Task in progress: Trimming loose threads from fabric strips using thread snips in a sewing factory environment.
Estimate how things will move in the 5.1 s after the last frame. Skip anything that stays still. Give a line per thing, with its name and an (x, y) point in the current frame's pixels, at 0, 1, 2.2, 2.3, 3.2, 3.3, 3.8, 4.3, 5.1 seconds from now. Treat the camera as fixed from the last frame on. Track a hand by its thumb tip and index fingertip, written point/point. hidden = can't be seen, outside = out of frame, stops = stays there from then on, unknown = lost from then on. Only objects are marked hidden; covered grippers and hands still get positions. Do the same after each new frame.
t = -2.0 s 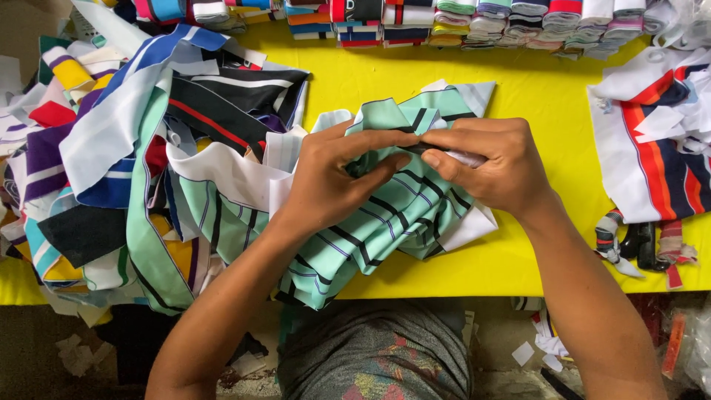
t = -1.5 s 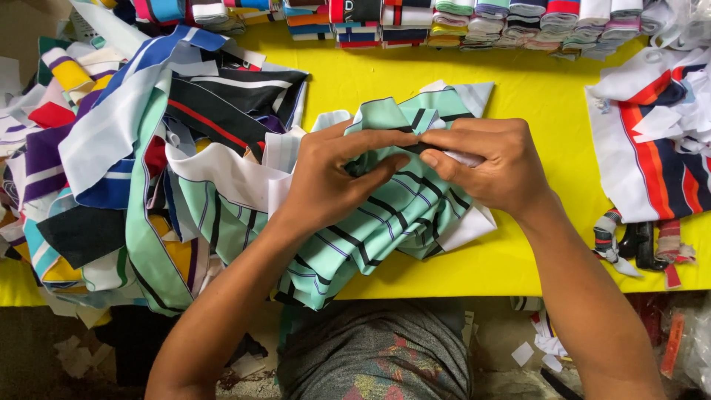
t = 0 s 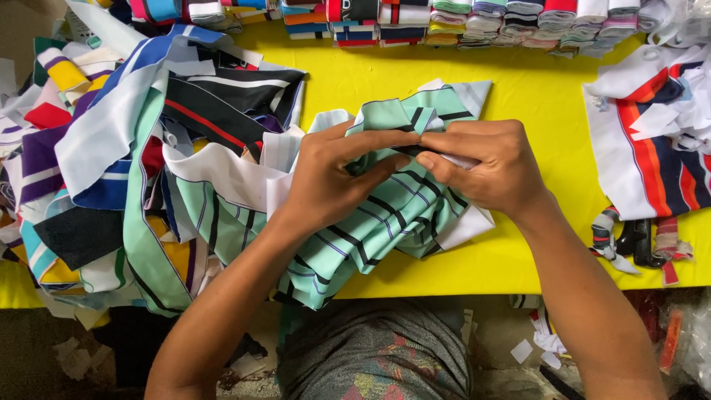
thread snips with white-wrapped handle: (442, 156) (438, 159) (461, 121) (449, 144) (469, 126) (470, 123) (463, 124) (456, 125) (453, 164)
left hand: (405, 158)/(418, 133) (407, 161)/(423, 133) (411, 186)/(413, 106) (408, 188)/(417, 109) (371, 130)/(387, 86) (352, 142)/(345, 43) (390, 164)/(375, 156) (401, 167)/(413, 159) (396, 162)/(412, 151)
right hand: (422, 153)/(410, 140) (420, 158)/(409, 145) (461, 141)/(432, 106) (431, 168)/(409, 115) (439, 138)/(444, 138) (441, 135)/(470, 151) (436, 131)/(440, 138) (428, 132)/(427, 120) (436, 171)/(419, 159)

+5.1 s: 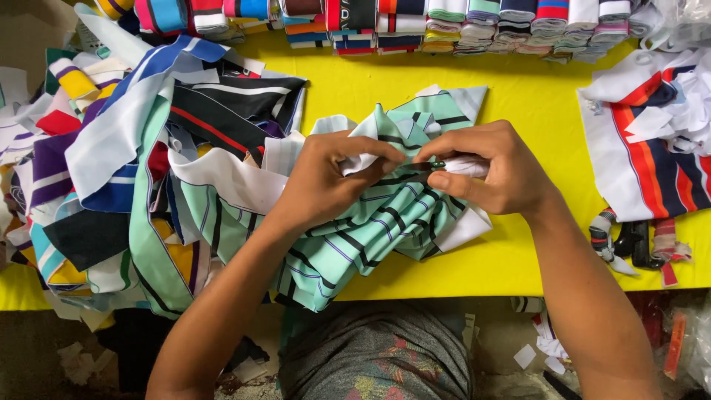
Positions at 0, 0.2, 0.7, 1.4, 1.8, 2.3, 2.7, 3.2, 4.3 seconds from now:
thread snips with white-wrapped handle: (448, 167) (444, 163) (446, 152) (441, 157) (442, 156) (440, 158) stops
left hand: (392, 166)/(407, 155) (390, 155)/(400, 144) (388, 157)/(401, 136) (394, 167)/(408, 140) (392, 166)/(406, 139) (394, 167)/(406, 140) (396, 167)/(407, 140) (397, 169)/(409, 140) (398, 169)/(410, 128)
right hand: (431, 174)/(414, 162) (425, 170)/(412, 156) (428, 154)/(416, 142) (420, 156)/(409, 148) (422, 153)/(411, 148) (421, 154)/(411, 150) (416, 156)/(408, 148) stops

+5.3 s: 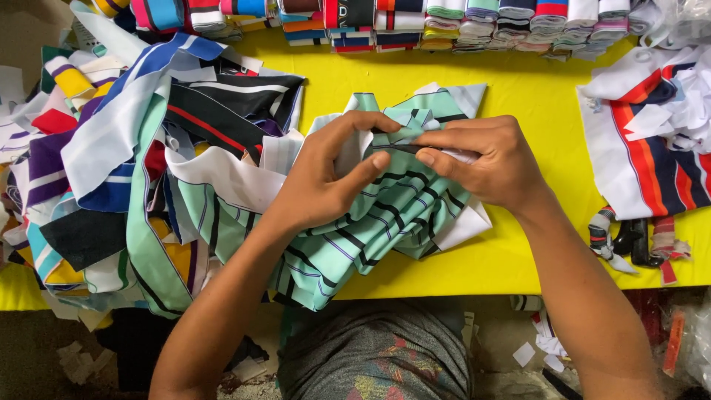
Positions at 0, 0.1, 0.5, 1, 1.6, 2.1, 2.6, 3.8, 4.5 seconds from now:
left hand: (383, 154)/(396, 121) (387, 156)/(398, 132) (387, 152)/(397, 141) (385, 152)/(391, 131) (397, 159)/(404, 138) (393, 159)/(400, 136) (391, 158)/(397, 134) (395, 161)/(402, 138) (395, 162)/(402, 138)

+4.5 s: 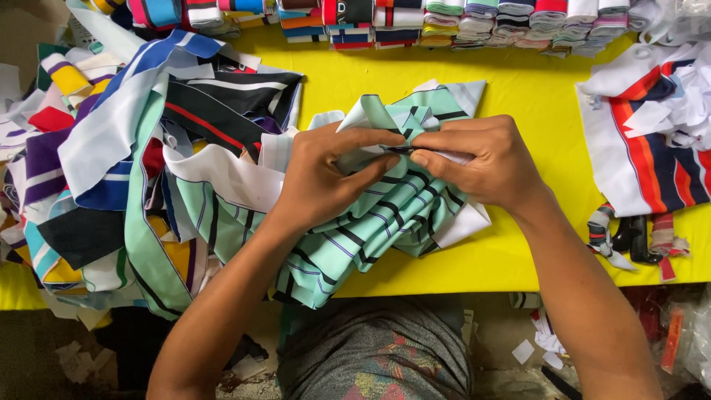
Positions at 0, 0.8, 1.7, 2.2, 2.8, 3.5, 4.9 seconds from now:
thread snips with white-wrapped handle: (435, 153) (453, 134) (455, 124) (451, 124) (467, 132) (442, 146) (437, 145)
left hand: (394, 159)/(401, 136) (375, 149)/(405, 139) (371, 134)/(367, 62) (396, 173)/(397, 141) (390, 147)/(403, 116) (389, 141)/(396, 112) (389, 143)/(395, 116)
right hand: (419, 151)/(406, 146) (434, 147)/(413, 109) (432, 134)/(435, 129) (428, 130)/(430, 127) (445, 133)/(431, 128) (426, 145)/(409, 137) (421, 141)/(406, 131)

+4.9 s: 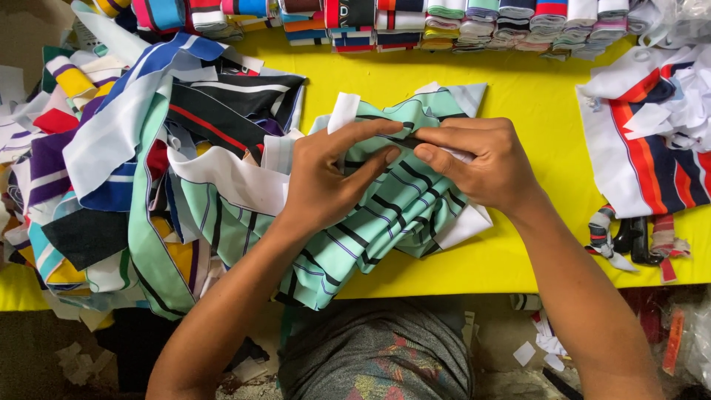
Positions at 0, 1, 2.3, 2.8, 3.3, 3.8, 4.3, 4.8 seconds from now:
left hand: (391, 145)/(398, 119) (391, 144)/(397, 120) (392, 142)/(397, 120) (385, 140)/(389, 118) (371, 131)/(390, 106) (398, 157)/(398, 113) (376, 140)/(384, 112) (387, 147)/(398, 122)
right hand: (423, 143)/(408, 133) (420, 145)/(405, 133) (421, 145)/(403, 135) (422, 151)/(406, 136) (426, 148)/(412, 135) (434, 155)/(409, 105) (419, 153)/(419, 147) (424, 151)/(422, 149)

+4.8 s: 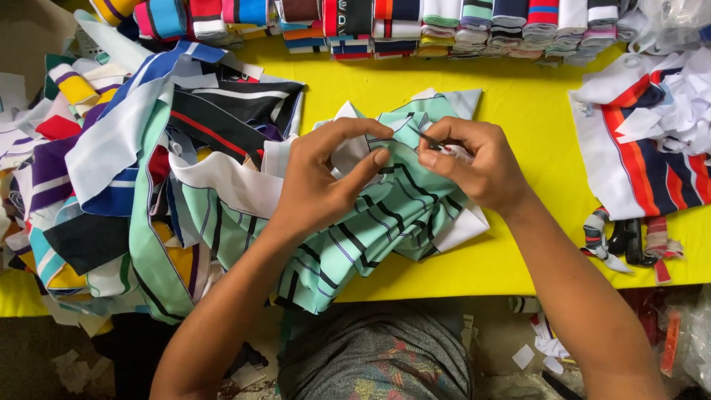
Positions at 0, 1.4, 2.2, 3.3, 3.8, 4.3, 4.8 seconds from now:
left hand: (384, 150)/(395, 126) (389, 160)/(398, 136) (384, 159)/(397, 132) (391, 165)/(406, 136) stops

